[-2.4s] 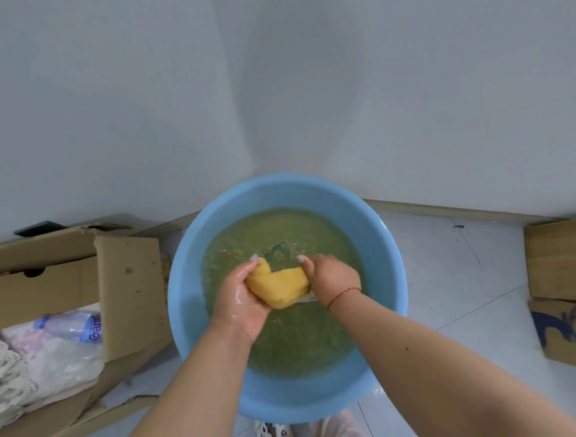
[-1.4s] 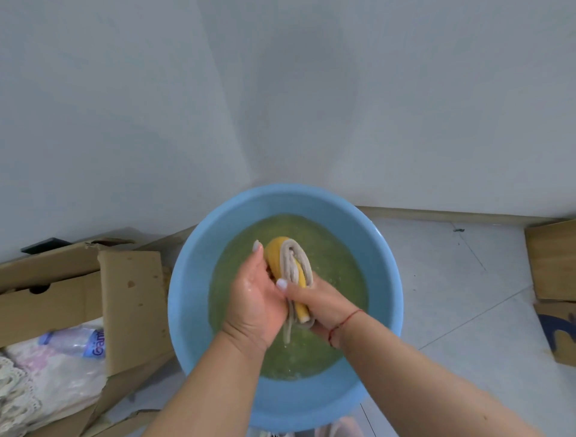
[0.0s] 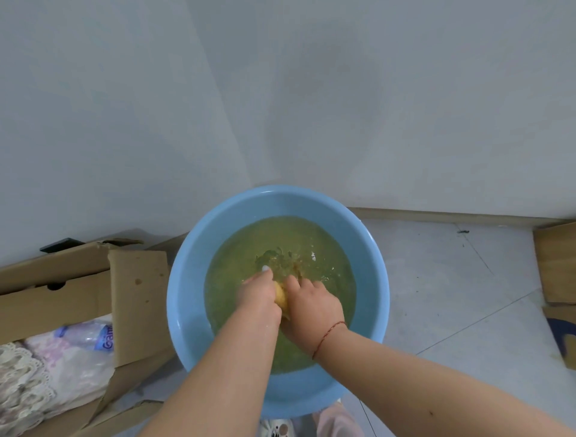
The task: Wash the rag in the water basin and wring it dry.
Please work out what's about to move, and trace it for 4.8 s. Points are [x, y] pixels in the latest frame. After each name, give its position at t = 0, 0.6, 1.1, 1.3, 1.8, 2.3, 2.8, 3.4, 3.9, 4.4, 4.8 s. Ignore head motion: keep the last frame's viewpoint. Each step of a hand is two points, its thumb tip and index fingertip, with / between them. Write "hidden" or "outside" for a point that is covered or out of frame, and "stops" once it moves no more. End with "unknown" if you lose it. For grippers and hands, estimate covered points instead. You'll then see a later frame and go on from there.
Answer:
yellow rag with white trim: [281, 296] [269, 281] [278, 292] [278, 289] [277, 284] [275, 279] [286, 241] [292, 288] [295, 307] [289, 333] [291, 409]
left hand: [270, 264]/[273, 274] [248, 223]/[285, 204] [276, 255]/[284, 251] [268, 263]/[276, 259] [259, 268]/[265, 262] [276, 250]/[273, 263] [265, 227]/[275, 239] [284, 275]/[279, 251] [281, 261]/[272, 270] [289, 366]/[318, 256] [325, 253]/[288, 233]

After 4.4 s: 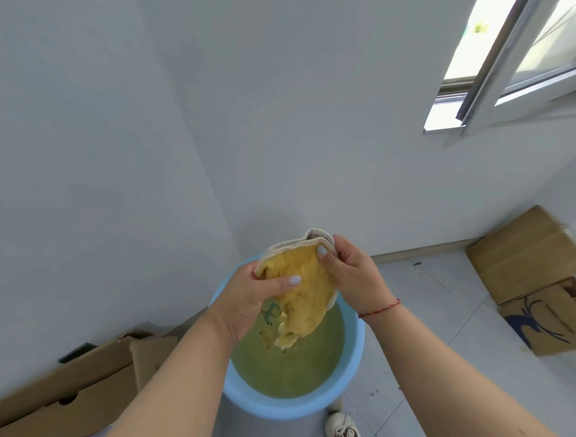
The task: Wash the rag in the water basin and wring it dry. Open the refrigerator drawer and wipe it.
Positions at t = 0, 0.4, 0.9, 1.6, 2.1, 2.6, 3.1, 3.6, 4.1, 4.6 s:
yellow rag with white trim: [300, 284] [307, 303] [348, 305] outside hidden hidden hidden hidden hidden hidden
left hand: [302, 281]/[304, 255] [303, 239]/[292, 243] [335, 289]/[322, 289] outside unknown
right hand: [316, 247]/[313, 255] [323, 302]/[306, 297] [371, 269]/[368, 267] outside unknown

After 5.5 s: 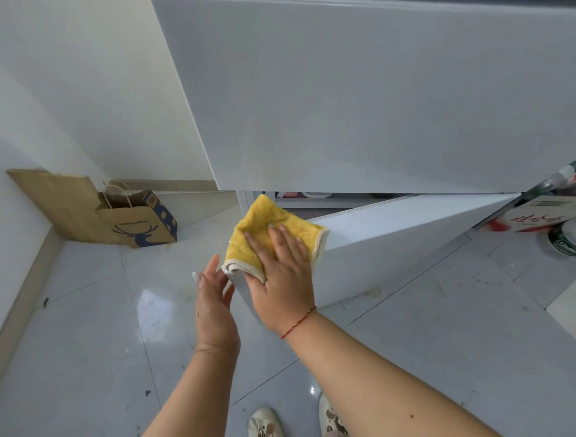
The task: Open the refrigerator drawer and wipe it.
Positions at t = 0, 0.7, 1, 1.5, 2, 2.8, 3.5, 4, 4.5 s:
yellow rag with white trim: [273, 236] [370, 259] [477, 205] [333, 236] [294, 274] [302, 268] [304, 214] [253, 219] [311, 225]
grey lower refrigerator door: [360, 257] [327, 270] [341, 263] [358, 260] [352, 247] [325, 241] [325, 251] stops
left hand: [197, 271]/[223, 253] [189, 272]/[222, 259] [197, 268]/[227, 256] [197, 254]/[225, 242] [204, 235]/[228, 225] [216, 219]/[224, 195] [220, 233]/[227, 194] [203, 217]/[224, 195] [237, 243]/[227, 216]
right hand: [242, 262]/[247, 232] [391, 251]/[362, 254] [475, 188]/[469, 196] [311, 246]/[308, 249] [305, 262]/[285, 269] [333, 248]/[303, 247] [278, 217]/[297, 201] [244, 234]/[232, 219] [289, 233]/[286, 218]

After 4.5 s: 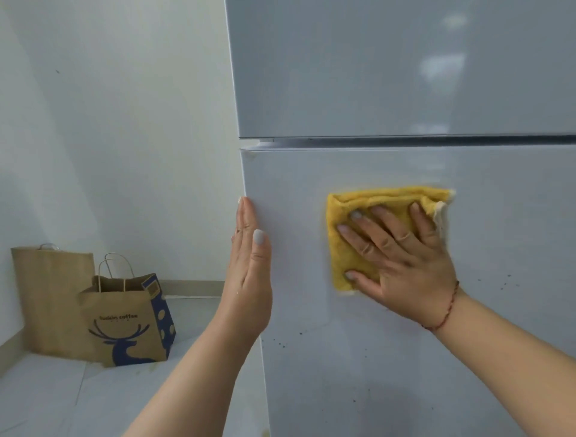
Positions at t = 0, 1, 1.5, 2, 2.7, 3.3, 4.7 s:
yellow rag with white trim: [385, 234] [362, 302] [322, 280] [300, 380] [390, 260] outside outside
left hand: [256, 231]/[245, 198] [272, 301]/[266, 267] [281, 284]/[285, 236] [302, 277]/[283, 232] [355, 271]/[332, 215] [464, 238]/[455, 179] [507, 236]/[526, 176]
right hand: [344, 262]/[341, 219] [342, 325]/[328, 294] [287, 308]/[282, 271] [308, 395]/[279, 386] [352, 284]/[357, 242] [545, 253]/outside outside

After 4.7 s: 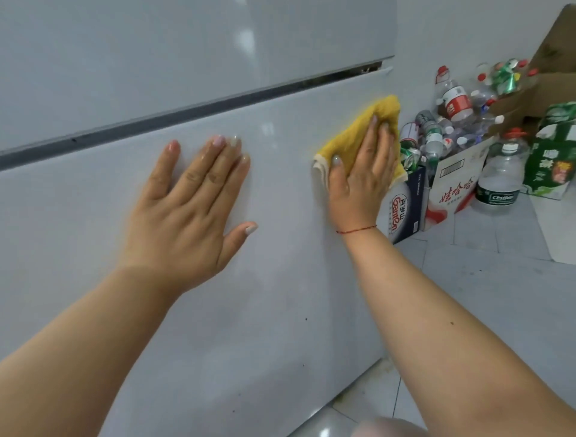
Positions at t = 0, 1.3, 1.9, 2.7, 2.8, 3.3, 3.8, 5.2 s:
yellow rag with white trim: [362, 146] [316, 329] [364, 256] [342, 316] [364, 296] [364, 346] [343, 349] [266, 419]
left hand: [247, 210]/[233, 146] [266, 234]/[264, 191] [287, 257]/[288, 213] [307, 307]/[312, 271] [306, 306]/[312, 272] [303, 305]/[312, 273] [307, 306]/[314, 274] outside
right hand: [338, 150]/[374, 124] [299, 327]/[333, 318] [352, 251]/[376, 239] [334, 310]/[355, 301] [355, 291]/[374, 282] [374, 326]/[371, 334] [362, 322]/[357, 343] [293, 390]/[257, 392]

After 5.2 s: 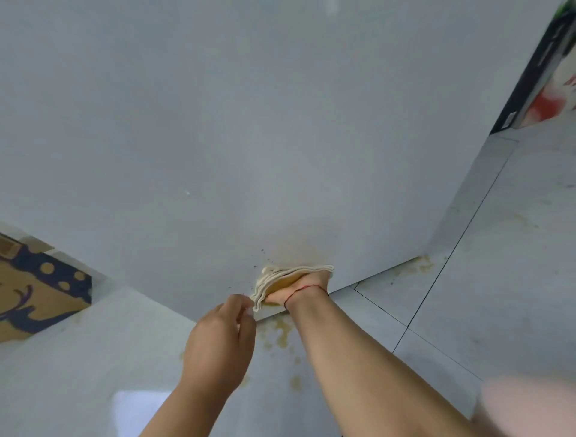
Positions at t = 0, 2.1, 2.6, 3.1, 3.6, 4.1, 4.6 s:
yellow rag with white trim: [288, 280] hidden [336, 257] [407, 246] [269, 299] [278, 209] [225, 230]
left hand: [244, 309]/[252, 309] [321, 267]/[332, 273] [301, 241]/[310, 230] [236, 245]/[239, 203] [172, 258]/[166, 219] [152, 275]/[157, 256] [133, 293]/[141, 272]

